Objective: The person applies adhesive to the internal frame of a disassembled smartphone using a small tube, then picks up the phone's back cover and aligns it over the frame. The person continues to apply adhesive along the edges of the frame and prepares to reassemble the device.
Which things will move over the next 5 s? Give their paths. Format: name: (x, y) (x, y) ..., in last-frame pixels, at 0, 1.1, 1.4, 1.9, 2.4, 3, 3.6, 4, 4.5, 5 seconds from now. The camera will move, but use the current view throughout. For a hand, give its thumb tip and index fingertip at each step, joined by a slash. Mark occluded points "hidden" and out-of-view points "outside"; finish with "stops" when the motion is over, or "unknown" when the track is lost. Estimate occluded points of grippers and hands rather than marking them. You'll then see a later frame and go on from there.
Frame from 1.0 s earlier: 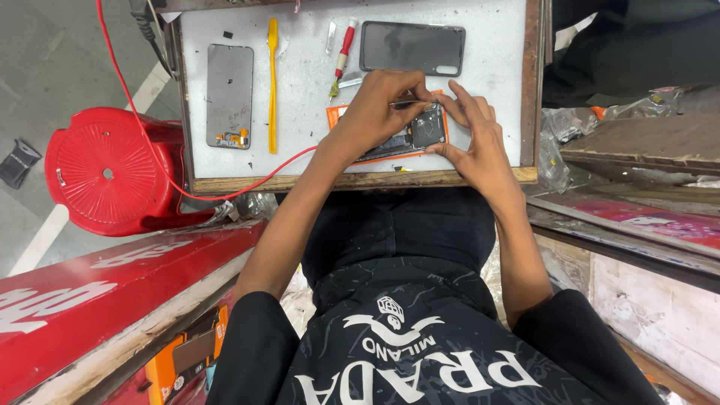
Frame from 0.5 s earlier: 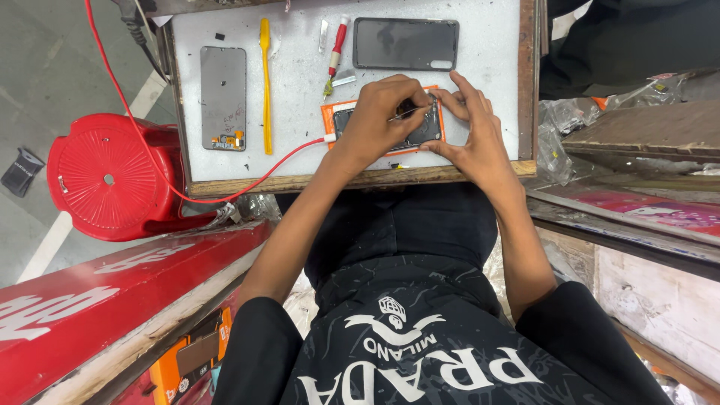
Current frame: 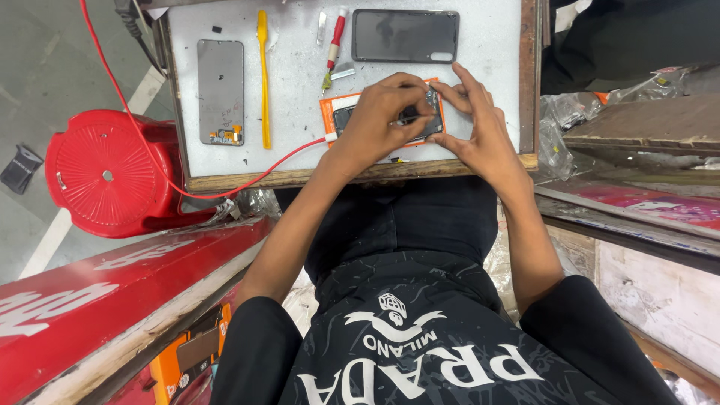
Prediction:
thin metal tweezers: (409, 117) (410, 112) (419, 131) (413, 137) (404, 141) (397, 140) (376, 142) (377, 143) (363, 144) (320, 153)
left hand: (427, 119)/(424, 110) (430, 116)/(426, 107) (435, 135)/(431, 127) (431, 142)/(421, 133) (416, 145)/(410, 134) (410, 145)/(404, 135) (391, 147)/(386, 139) (390, 148)/(387, 140) (379, 148)/(380, 139) (334, 156)/(333, 145)
right hand: (426, 142)/(454, 61) (430, 143)/(450, 67) (430, 142)/(455, 64) (431, 142)/(447, 66) (428, 142)/(443, 69) (429, 142)/(438, 68) (429, 141)/(441, 69) (429, 141)/(441, 71) (431, 142)/(447, 69) (432, 143)/(449, 70)

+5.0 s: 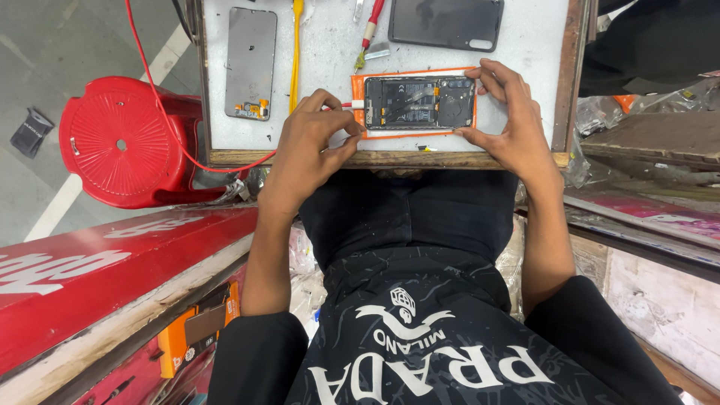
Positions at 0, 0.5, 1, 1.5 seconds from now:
thin metal tweezers: (342, 139) (362, 163) (365, 148) (357, 130)
left hand: (356, 144)/(356, 132) (367, 142)/(362, 136) (370, 128)/(365, 122) (365, 114)/(361, 115)
right hand: (454, 138)/(481, 63) (454, 139)/(481, 68) (455, 142)/(483, 73) (455, 141)/(478, 80)

